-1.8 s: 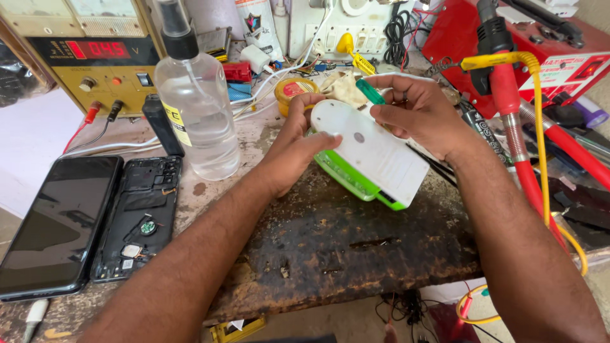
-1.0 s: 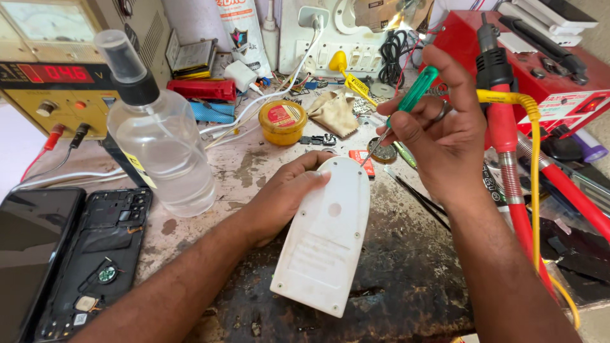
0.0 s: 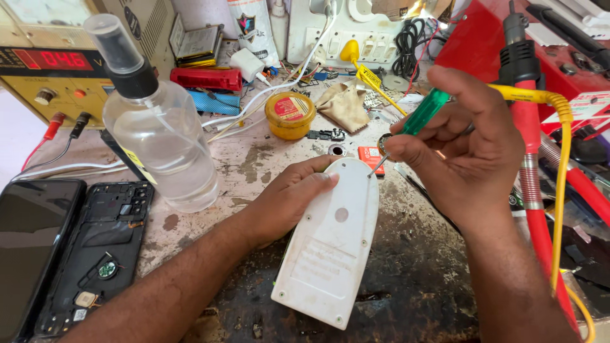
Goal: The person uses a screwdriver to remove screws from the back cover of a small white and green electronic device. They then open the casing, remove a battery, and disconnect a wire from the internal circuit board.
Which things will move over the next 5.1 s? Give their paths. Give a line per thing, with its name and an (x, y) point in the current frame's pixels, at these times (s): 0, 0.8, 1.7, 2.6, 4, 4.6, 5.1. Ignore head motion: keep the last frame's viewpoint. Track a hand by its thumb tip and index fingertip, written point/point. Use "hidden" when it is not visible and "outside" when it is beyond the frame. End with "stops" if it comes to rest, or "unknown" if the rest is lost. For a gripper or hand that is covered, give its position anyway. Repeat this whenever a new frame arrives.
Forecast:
green-handled screwdriver: (413, 127) (409, 130) (396, 122) (392, 139) (374, 161) (405, 120) (387, 122)
white back cover: (329, 242) (328, 240) (320, 205) (318, 234) (318, 230) (315, 231) (315, 234)
green device body: hidden hidden (305, 232) (307, 254) stops
left hand: (335, 182)/(350, 167) (334, 179)/(348, 167) (329, 153)/(337, 144) (332, 177)/(360, 163) (326, 175)/(342, 165) (331, 174)/(354, 166) (329, 177)/(352, 167)
right hand: (394, 142)/(437, 83) (391, 147)/(433, 92) (399, 80)/(400, 62) (411, 129)/(409, 96) (357, 176)/(365, 163) (394, 131)/(378, 113) (370, 129)/(398, 83)

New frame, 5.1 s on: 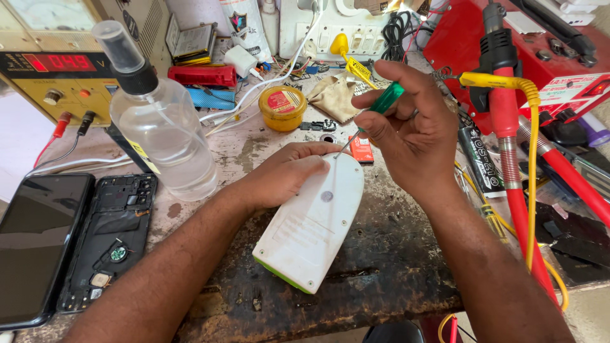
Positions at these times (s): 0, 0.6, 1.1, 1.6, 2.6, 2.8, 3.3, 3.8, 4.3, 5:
green-handled screwdriver: (375, 111) (373, 115) (354, 116) (350, 116) (355, 108) (353, 112) (356, 116) (354, 121) (404, 89) (356, 145)
white back cover: (313, 222) (314, 221) (314, 217) (315, 218) (315, 220) (314, 221) (311, 220) (307, 218) (310, 219) (295, 215)
left hand: (324, 167)/(346, 157) (326, 168)/(350, 155) (326, 164)/(348, 159) (329, 163)/(345, 158) (330, 167)/(335, 154) (331, 168)/(334, 156) (329, 166)/(342, 156) (330, 162)/(333, 155) (333, 157)/(331, 155) (324, 148)/(312, 149)
right hand: (360, 119)/(384, 74) (355, 125)/(379, 77) (365, 107)/(368, 66) (359, 97)/(362, 74) (370, 82)/(362, 56) (367, 89)/(361, 65) (363, 91)/(361, 66) (356, 99)/(360, 75) (416, 72)/(415, 43) (330, 167)/(328, 146)

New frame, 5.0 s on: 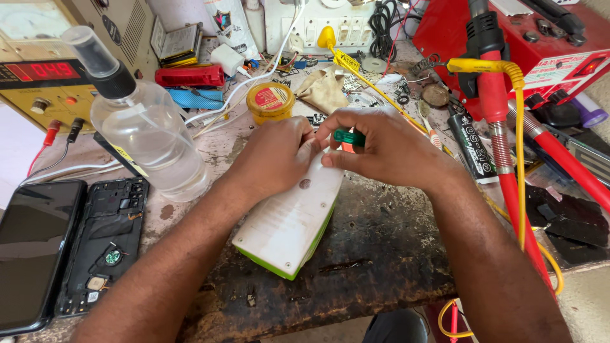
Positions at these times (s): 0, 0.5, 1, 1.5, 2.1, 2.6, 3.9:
green-handled screwdriver: (347, 138) (346, 136) (349, 136) (346, 133) (391, 150) (412, 196) (360, 152)
white back cover: (291, 212) (287, 210) (298, 213) (305, 214) (317, 216) (315, 208) (292, 199)
green device body: (295, 231) (294, 227) (292, 232) (305, 233) (313, 233) (313, 229) (290, 219)
left hand: (316, 143)/(305, 145) (323, 141)/(305, 144) (315, 151)/(311, 149) (322, 135)/(313, 137) (346, 193)/(286, 126) (356, 216)/(314, 129) (328, 209)/(297, 121)
right hand: (322, 162)/(319, 141) (322, 163)/(321, 128) (326, 167)/(334, 144) (318, 154)/(328, 133) (388, 172)/(388, 163) (382, 208)/(389, 180) (349, 156)/(349, 151)

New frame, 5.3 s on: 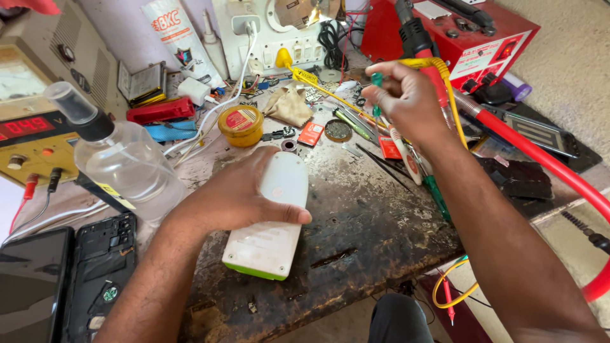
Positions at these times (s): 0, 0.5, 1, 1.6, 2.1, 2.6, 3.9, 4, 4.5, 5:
green-handled screwdriver: (376, 100) (378, 138) (378, 141) (366, 159) stops
white back cover: (270, 215) (270, 217) (270, 218) (260, 217) (274, 183) (286, 163) (330, 119) (331, 120) (310, 124) (310, 124)
green device body: (265, 232) (268, 235) (269, 235) (269, 227) (298, 205) (314, 185) (324, 180) (324, 179) (322, 183) (315, 169)
black rectangular battery: hidden hidden hidden hidden hidden hidden (330, 177) (330, 177) (332, 174) (341, 149)
left hand: (307, 223)/(275, 151) (308, 225)/(278, 146) (312, 224)/(273, 170) (306, 217)/(262, 121) (276, 229)/(258, 153) (288, 192)/(256, 119) (291, 221)/(292, 147) (291, 222)/(292, 149) (297, 220)/(292, 148) (295, 209)/(284, 129)
right hand: (369, 92)/(369, 74) (373, 142)/(377, 135) (372, 146)/(379, 141) (310, 234)/(269, 168) (307, 223)/(288, 155) (307, 192)/(296, 143) (324, 134)/(324, 109) (326, 125)/(326, 105) (340, 197)/(329, 155) (363, 165)/(343, 136)

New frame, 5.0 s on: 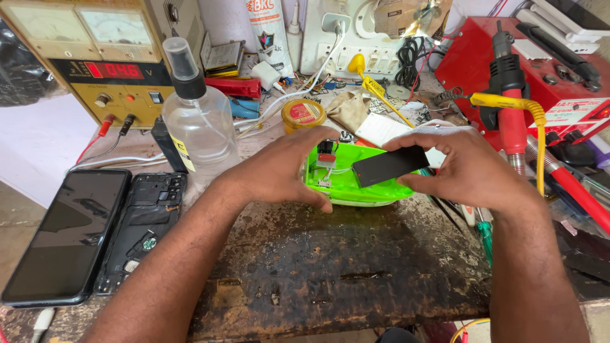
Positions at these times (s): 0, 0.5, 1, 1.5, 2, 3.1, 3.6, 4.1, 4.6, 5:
green device body: (360, 178) (363, 186) (367, 186) (367, 186) (365, 189) (363, 193) (361, 195) (356, 191) stops
black rectangular battery: (390, 166) (381, 154) (386, 149) (375, 144) (375, 149) (372, 155) (370, 164) stops
left hand: (330, 212)/(339, 132) (340, 176)/(336, 169) (342, 176)/(342, 172) (341, 177)/(341, 174) (343, 174)/(338, 172) (348, 171)/(341, 168) (343, 171)/(338, 168) (344, 169)/(340, 165) (337, 168)/(335, 166) (340, 170)/(335, 167)
right hand: (408, 188)/(395, 153) (395, 164)/(379, 138) (408, 132)/(395, 130) (393, 123)/(377, 122) (383, 157)/(375, 134) (379, 170)/(358, 139) (390, 182)/(356, 149) (383, 176)/(363, 144) (383, 178)/(365, 149) (381, 180)/(367, 150)

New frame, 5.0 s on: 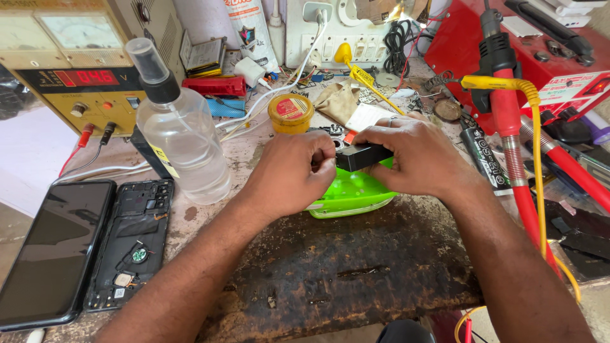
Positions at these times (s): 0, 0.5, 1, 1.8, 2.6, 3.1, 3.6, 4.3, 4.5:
left hand: (332, 165)/(327, 162) (325, 159)/(331, 148) (323, 162)/(331, 154) (324, 160)/(331, 149) (324, 160)/(331, 153) (324, 159)/(332, 152) (326, 159)/(334, 148) (319, 160)/(326, 156) (326, 153)/(325, 151)

